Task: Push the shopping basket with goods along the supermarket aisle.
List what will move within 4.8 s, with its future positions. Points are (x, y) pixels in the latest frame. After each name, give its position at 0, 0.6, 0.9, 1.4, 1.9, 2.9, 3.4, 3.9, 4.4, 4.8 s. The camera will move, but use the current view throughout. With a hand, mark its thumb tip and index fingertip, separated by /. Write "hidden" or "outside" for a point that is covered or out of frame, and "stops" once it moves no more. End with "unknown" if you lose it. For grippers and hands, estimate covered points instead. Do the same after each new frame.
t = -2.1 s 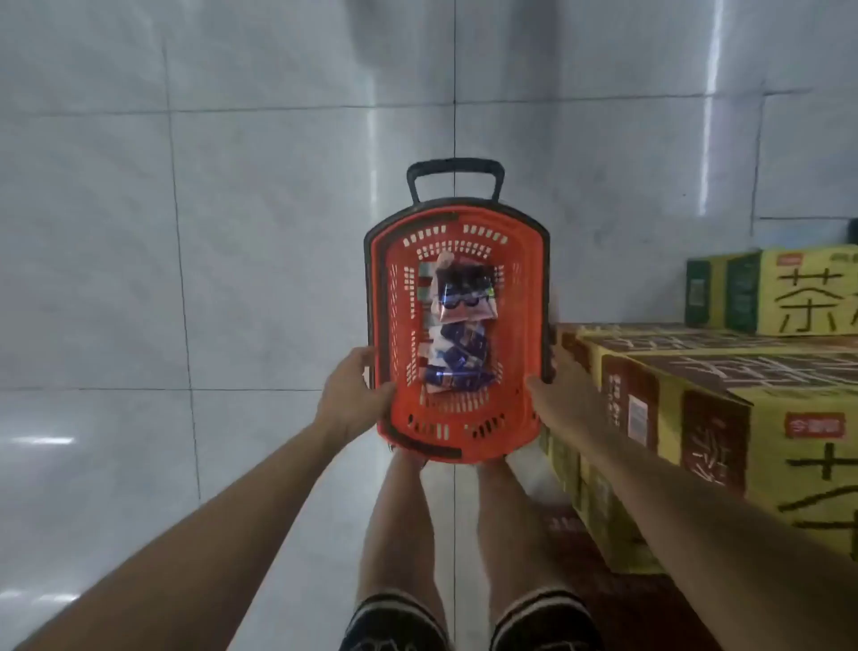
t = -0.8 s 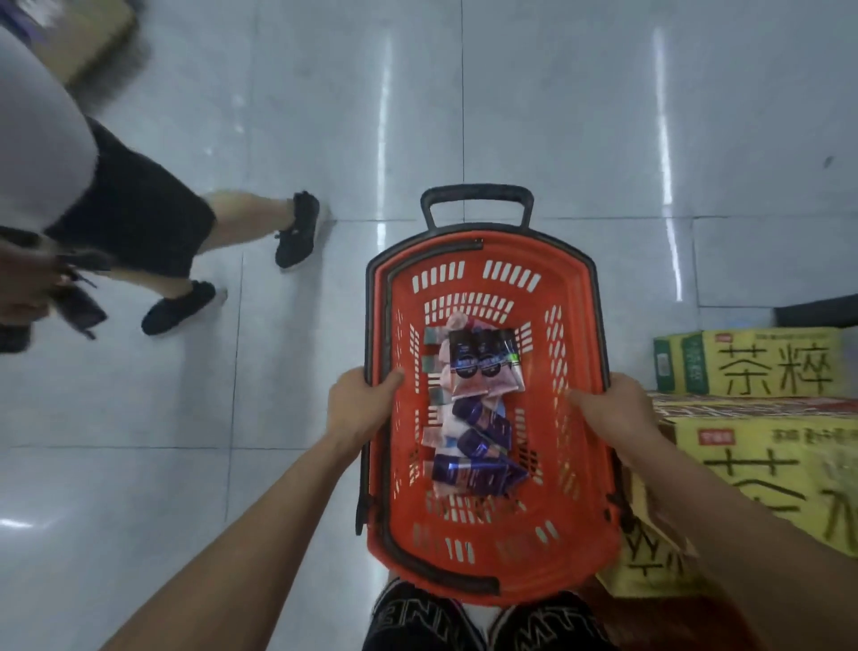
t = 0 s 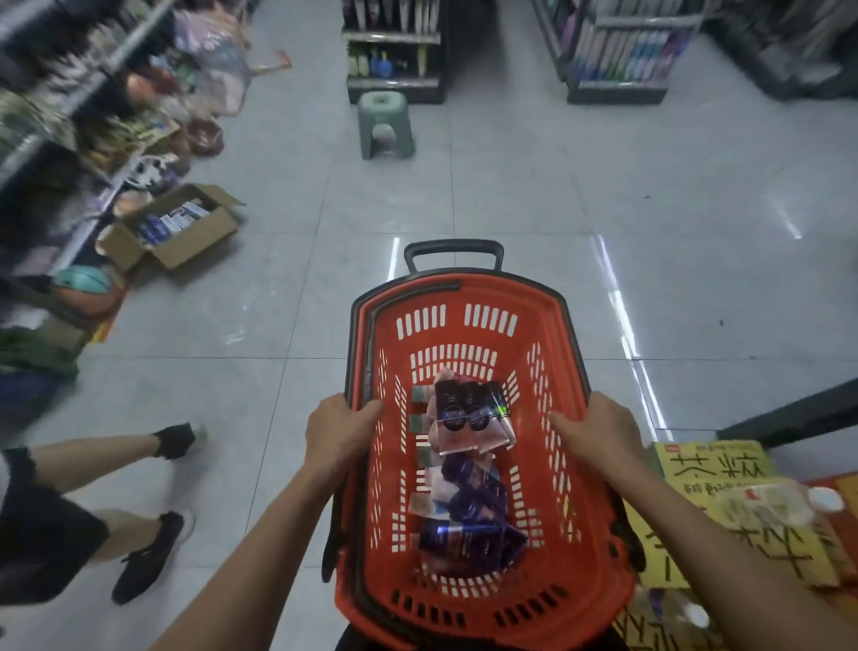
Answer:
red plastic shopping basket: (476, 463) (473, 411) (484, 342) (522, 250) (511, 205) (480, 106) (522, 62) (524, 47) (493, 15) (482, 1)
left hand: (385, 393)/(370, 408) (388, 347)/(374, 362) (414, 288)/(399, 306) (458, 212)/(444, 228) (458, 168)/(443, 183) (437, 73)/(426, 87) (483, 32)/(471, 45) (485, 21)/(476, 34) outside/(450, 3) outside
right hand: (548, 407)/(576, 407) (549, 371)/(577, 375) (551, 312)/(576, 319) (576, 226)/(598, 233) (559, 185)/(578, 193) (521, 92)/(536, 102) (559, 49)/(570, 60) (557, 33)/(568, 44) outside/(537, 10) outside

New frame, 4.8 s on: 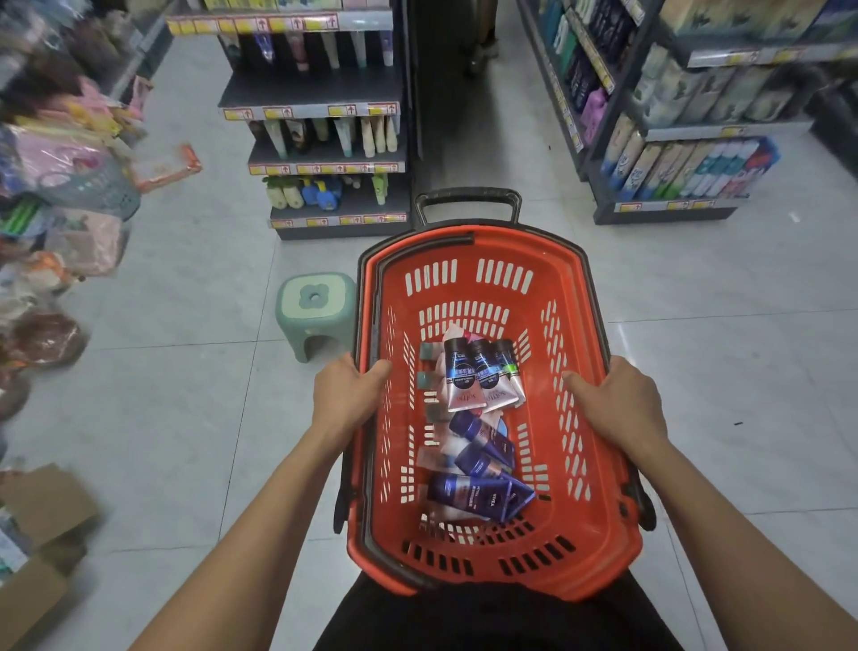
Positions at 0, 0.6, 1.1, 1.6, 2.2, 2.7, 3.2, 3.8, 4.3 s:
red plastic shopping basket: (485, 407) (516, 280) (530, 214) (506, 159) (456, 112) (458, 75) (451, 65) (403, 69) (367, 71)
left hand: (389, 353)/(374, 368) (435, 237)/(420, 256) (459, 175)/(444, 192) (445, 121)/(429, 131) (400, 80)/(392, 93) (402, 59)/(392, 73) (394, 61)/(392, 73) (349, 73)/(348, 88) (318, 76)/(317, 91)
right hand: (566, 365)/(595, 368) (575, 244)/(592, 253) (585, 181)/(600, 192) (556, 132)/(571, 143) (499, 82)/(513, 91) (487, 45)/(500, 51) (467, 33)/(479, 35) (402, 35)/(414, 36) (364, 42)/(366, 43)

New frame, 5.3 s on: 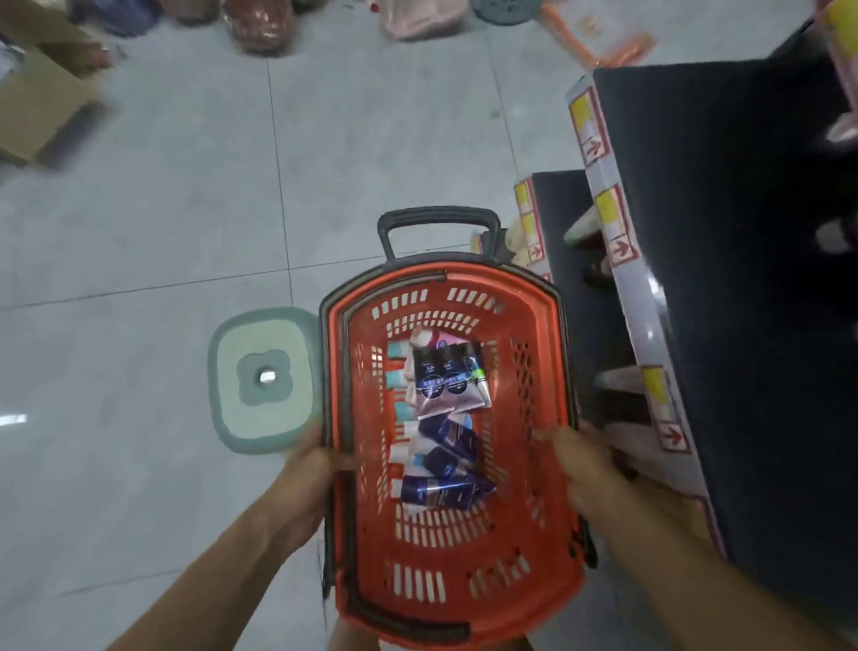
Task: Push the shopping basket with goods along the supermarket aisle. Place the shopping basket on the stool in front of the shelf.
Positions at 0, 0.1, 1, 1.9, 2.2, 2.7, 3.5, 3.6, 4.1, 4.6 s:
red plastic shopping basket: (450, 446) (447, 430) (461, 368) (457, 375) stops
left hand: (373, 460)/(380, 425) (377, 448)/(385, 415) (419, 380)/(424, 365) (387, 383)/(370, 364) (256, 430)/(266, 373) outside (563, 238)/(515, 220) (600, 236)/(552, 218) (572, 224)/(558, 230) (519, 216)/(510, 232)
right hand: (528, 437)/(532, 429) (518, 418)/(522, 412) (509, 368)/(527, 355) (486, 417)/(493, 428) (449, 471)/(464, 478) (406, 591)/(419, 563) (577, 433)/(571, 441) (588, 424)/(592, 448) (550, 410)/(532, 426) (465, 400)/(454, 413)

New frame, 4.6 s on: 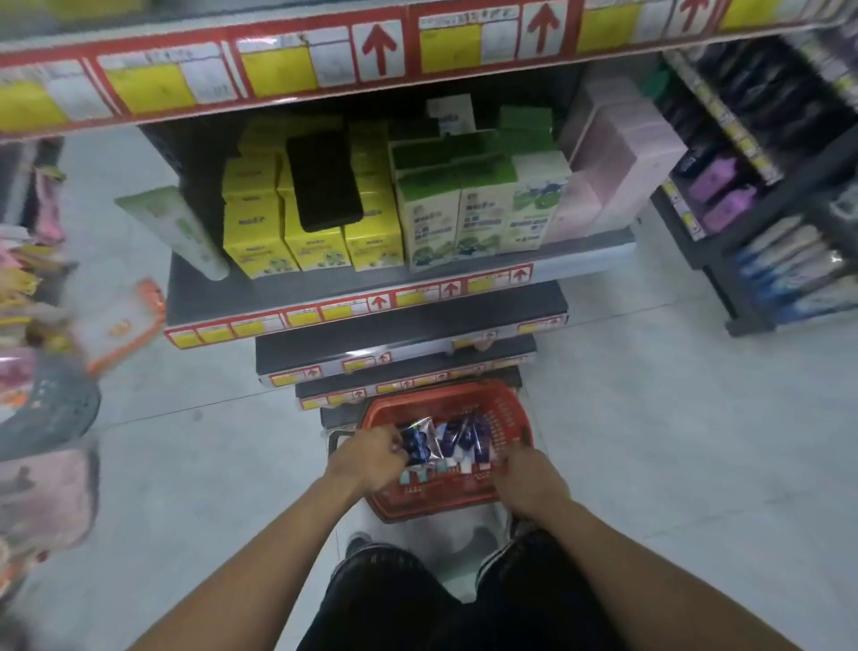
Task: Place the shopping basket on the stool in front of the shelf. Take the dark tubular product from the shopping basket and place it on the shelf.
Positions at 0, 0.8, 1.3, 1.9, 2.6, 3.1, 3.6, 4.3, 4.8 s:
left hand: (408, 449)/(406, 448) (415, 456)/(417, 459) (411, 449)/(411, 447) (416, 473)/(417, 474) (409, 454)/(412, 457) (403, 442)/(406, 432) (402, 435)/(407, 419) (410, 441)/(409, 423) (419, 445)/(408, 435)
right hand: (496, 471)/(502, 475) (474, 445)/(475, 442) (468, 436)/(471, 436) (473, 464)/(479, 470) (466, 447)/(472, 449) (474, 449)/(477, 448) (471, 450)/(484, 437) (472, 453)/(484, 438) (465, 451)/(480, 428)

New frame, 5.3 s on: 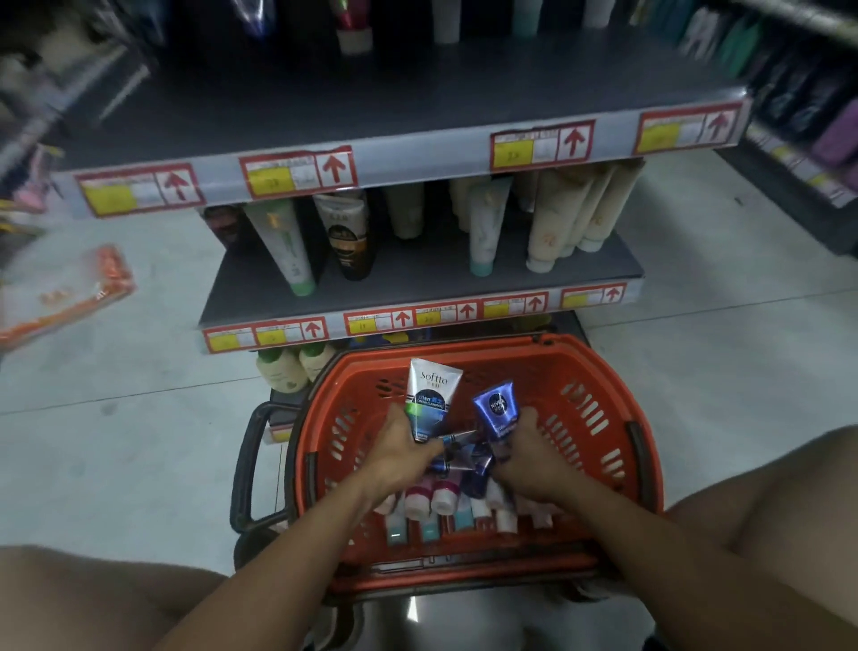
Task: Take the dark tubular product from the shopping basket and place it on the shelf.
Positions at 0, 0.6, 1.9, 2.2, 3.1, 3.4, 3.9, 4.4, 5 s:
silver-black Softto tube with green label: (430, 399) (361, 334) (243, 200) (172, 116) (138, 58) (135, 37) (142, 10) (143, 5) (144, 3)
dark blue Nivea Men tube: (497, 415) (459, 360) (351, 194) (309, 92) (265, 44) (257, 27) (251, 4) stops
left hand: (437, 443)/(415, 414) (400, 384)/(368, 351) (285, 244)/(228, 205) (217, 164)/(149, 120) (184, 96)/(112, 68) (179, 84)/(116, 62) (169, 44)/(130, 45) (168, 42)/(142, 48) (168, 46)/(140, 44)
right hand: (489, 467)/(511, 421) (439, 418)/(466, 354) (319, 263)/(365, 182) (270, 176)/(322, 87) (243, 115)/(282, 60) (238, 101)/(272, 68) (233, 68)/(267, 55) (243, 65)/(283, 48) (243, 65)/(287, 52)

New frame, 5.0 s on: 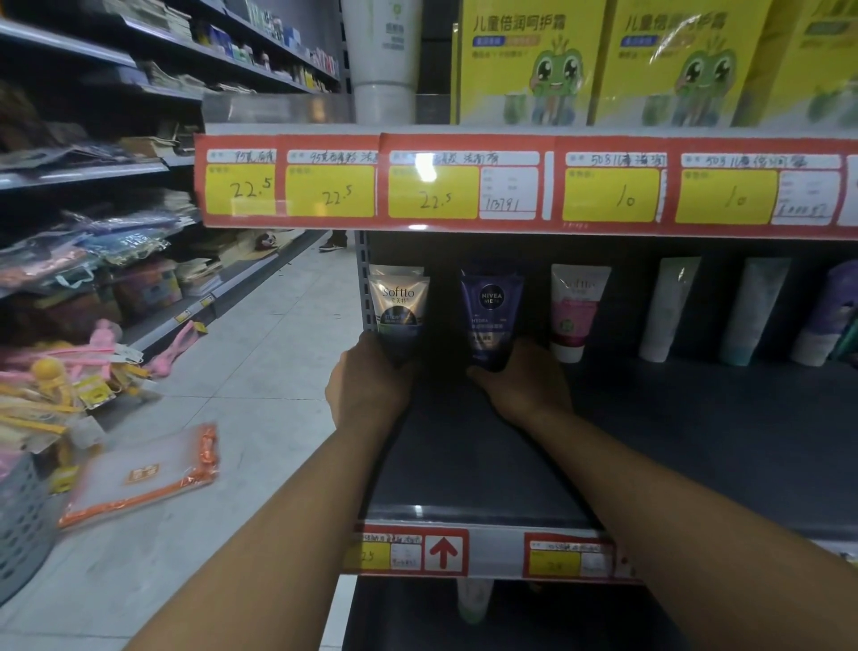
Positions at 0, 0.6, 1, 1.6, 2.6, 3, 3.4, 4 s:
left hand: (413, 351)/(383, 341) (432, 396)/(381, 351) (485, 445)/(476, 416) (795, 648)/(801, 608) outside outside outside outside
right hand: (469, 367)/(502, 353) (493, 410)/(519, 375) (611, 456)/(609, 420) outside outside outside outside outside

